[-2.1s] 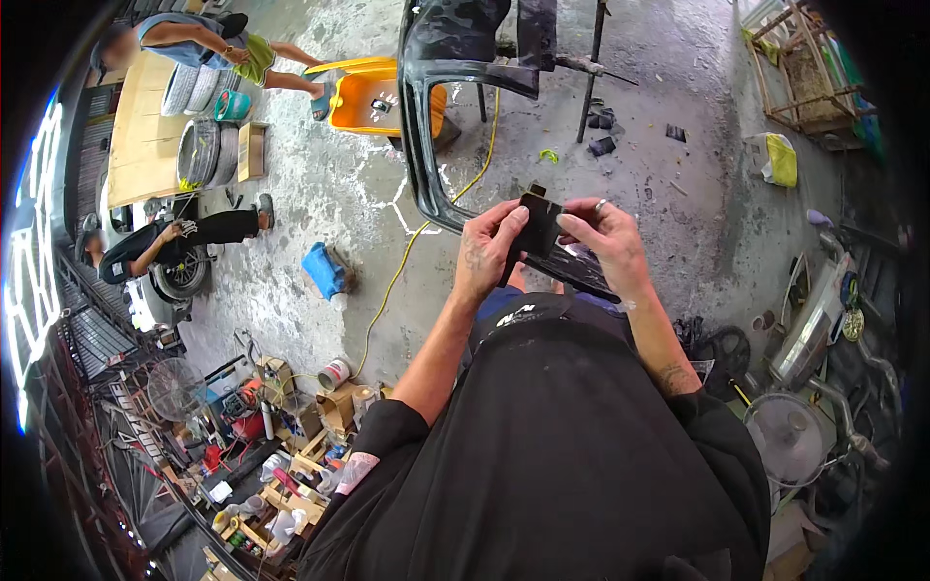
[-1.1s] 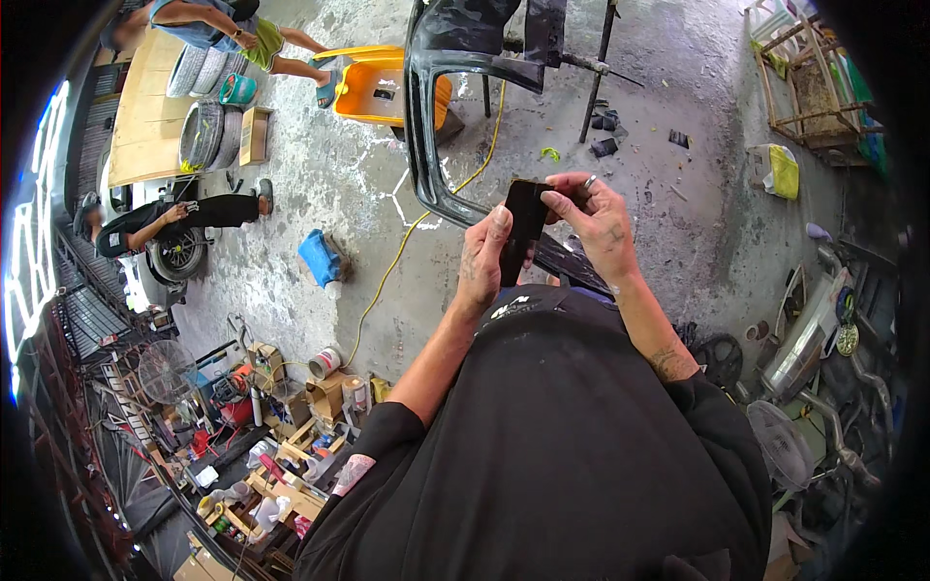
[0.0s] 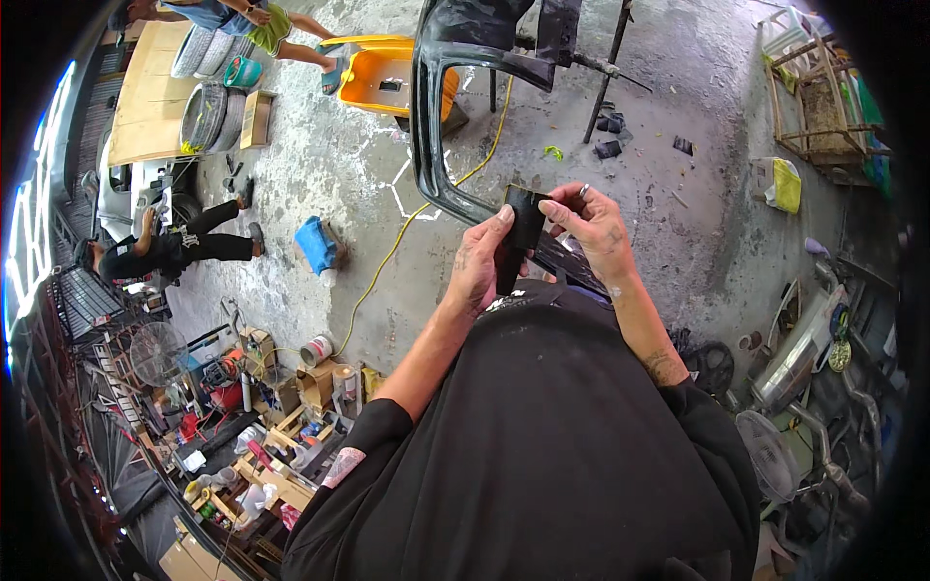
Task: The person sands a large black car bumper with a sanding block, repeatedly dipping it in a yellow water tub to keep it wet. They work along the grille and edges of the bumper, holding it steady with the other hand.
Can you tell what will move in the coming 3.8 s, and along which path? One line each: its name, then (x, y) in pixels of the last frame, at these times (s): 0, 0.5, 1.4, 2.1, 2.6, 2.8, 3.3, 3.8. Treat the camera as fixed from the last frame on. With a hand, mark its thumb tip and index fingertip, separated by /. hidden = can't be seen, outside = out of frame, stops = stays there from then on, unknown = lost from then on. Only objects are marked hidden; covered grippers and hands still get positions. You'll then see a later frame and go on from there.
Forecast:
sanding block wrapped in black sandpaper: (520, 222) (520, 227) (532, 244) (386, 188) (407, 92) (426, 94) (394, 98) (419, 184)
left hand: (504, 210)/(528, 228) (501, 208)/(530, 225) (534, 257)/(532, 229) (397, 190)/(391, 182) (412, 88)/(407, 90) (431, 89)/(423, 93) (404, 101)/(397, 102) (426, 185)/(415, 181)
right hand: (546, 206)/(547, 202) (544, 208)/(546, 201) (542, 253)/(542, 225) (524, 118)/(538, 80) (528, 10)/outside (524, 8)/outside (511, 5)/outside outside

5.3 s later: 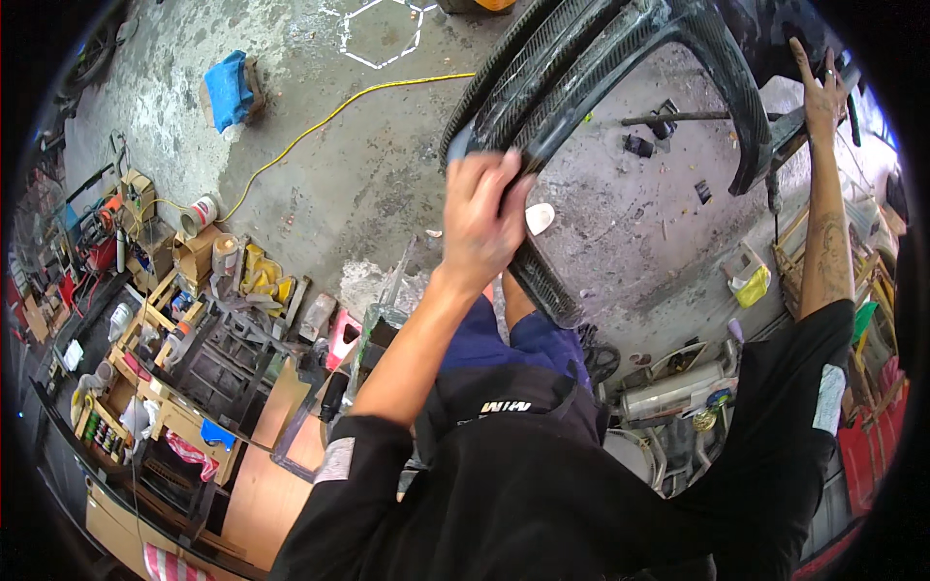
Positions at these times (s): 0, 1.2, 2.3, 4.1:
sanding block wrapped in black sandpaper: (510, 177) (541, 152) (534, 166) (547, 146)

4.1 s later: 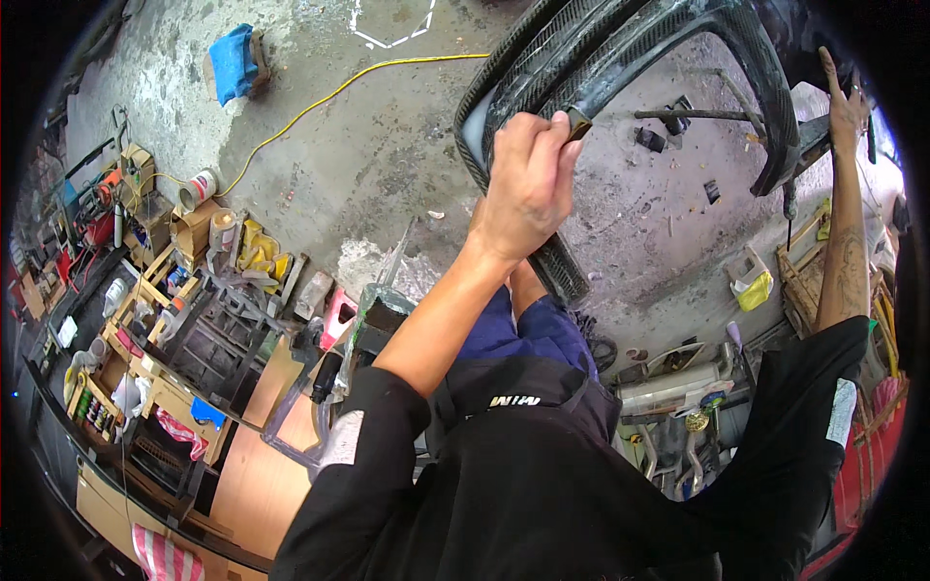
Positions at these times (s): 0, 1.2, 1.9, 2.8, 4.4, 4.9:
sanding block wrapped in black sandpaper: (571, 126) (617, 93) (632, 75) (562, 149) (506, 194) (554, 158)
left hand: (564, 168)/(559, 134) (606, 121)/(609, 90) (612, 99)/(616, 75) (566, 161)/(563, 137) (516, 196)/(501, 172) (555, 180)/(548, 150)

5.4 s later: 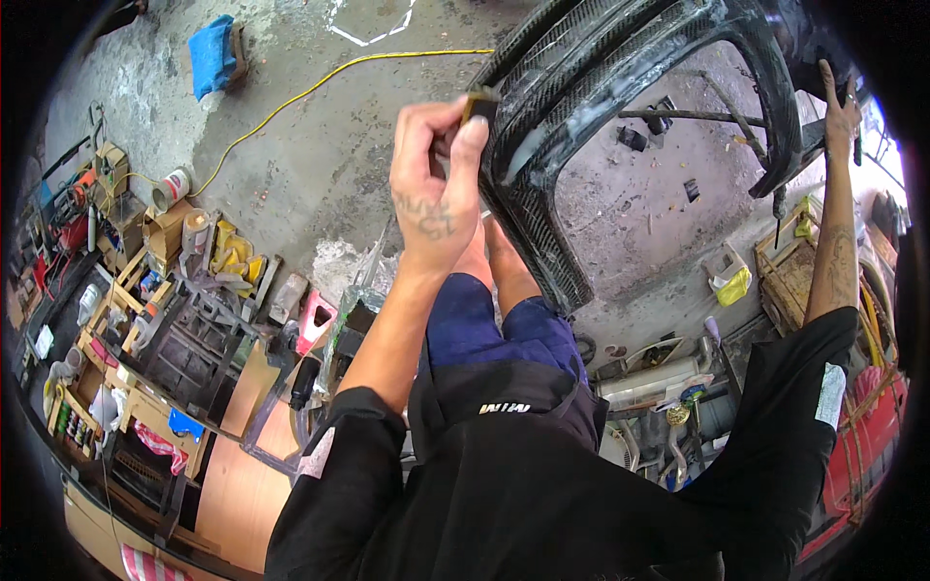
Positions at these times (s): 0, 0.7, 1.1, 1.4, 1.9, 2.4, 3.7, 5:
sanding block wrapped in black sandpaper: (474, 116) (539, 147) (509, 142) (512, 136) (560, 127) (544, 150) (509, 187) (590, 114)
left hand: (481, 124)/(472, 110) (537, 161)/(529, 135) (513, 155)/(504, 132) (522, 145)/(508, 124) (550, 160)/(546, 135) (555, 165)/(554, 142) (515, 187)/(507, 169) (582, 140)/(583, 120)
right hand: (839, 93)/(820, 58) (746, 77)/(784, 30) (730, 92)/(777, 65) (737, 90)/(781, 41) (737, 81)/(773, 32) stops

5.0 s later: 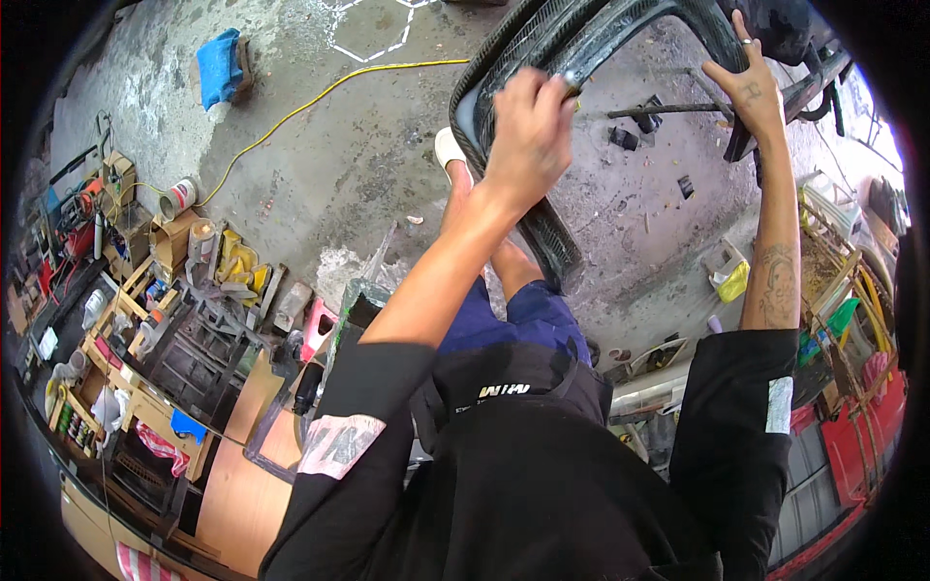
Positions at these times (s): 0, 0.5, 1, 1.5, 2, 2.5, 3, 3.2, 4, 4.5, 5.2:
sanding block wrapped in black sandpaper: (567, 93) (536, 139) outside outside outside (522, 104) (550, 109) (592, 10) (568, 93) (585, 70) (593, 32)
left hand: (562, 117)/(560, 98) (553, 136)/(551, 117) outside outside outside (532, 124)/(520, 98) (566, 112)/(563, 85) (589, 28)/(577, 11) (563, 111)/(563, 82) (573, 86)/(577, 70) (585, 51)/(579, 36)
right hand: (710, 60)/(737, 13) (714, 68)/(742, 20) (711, 70)/(742, 15) (720, 86)/(745, 25) (718, 84)/(744, 21) (708, 66)/(737, 14) (711, 68)/(738, 16) (696, 55)/(721, 4) (709, 65)/(733, 14) stops

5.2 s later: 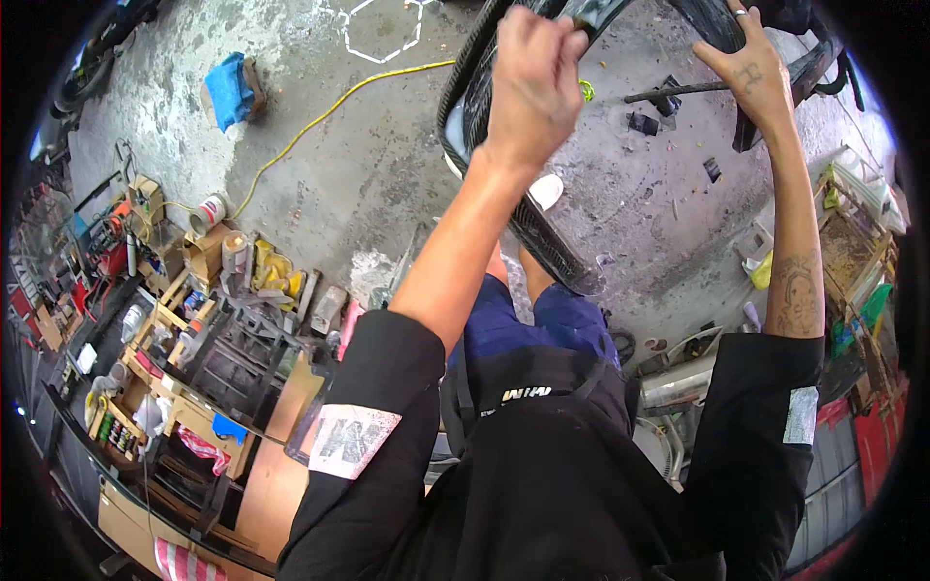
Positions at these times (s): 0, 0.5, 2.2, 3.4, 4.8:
sanding block wrapped in black sandpaper: (577, 31) (488, 170) (584, 49) (558, 101) (584, 54)
left hand: (571, 53)/(562, 37) (508, 175)/(487, 153) (592, 55)/(578, 39) (552, 117)/(552, 94) (587, 64)/(586, 46)

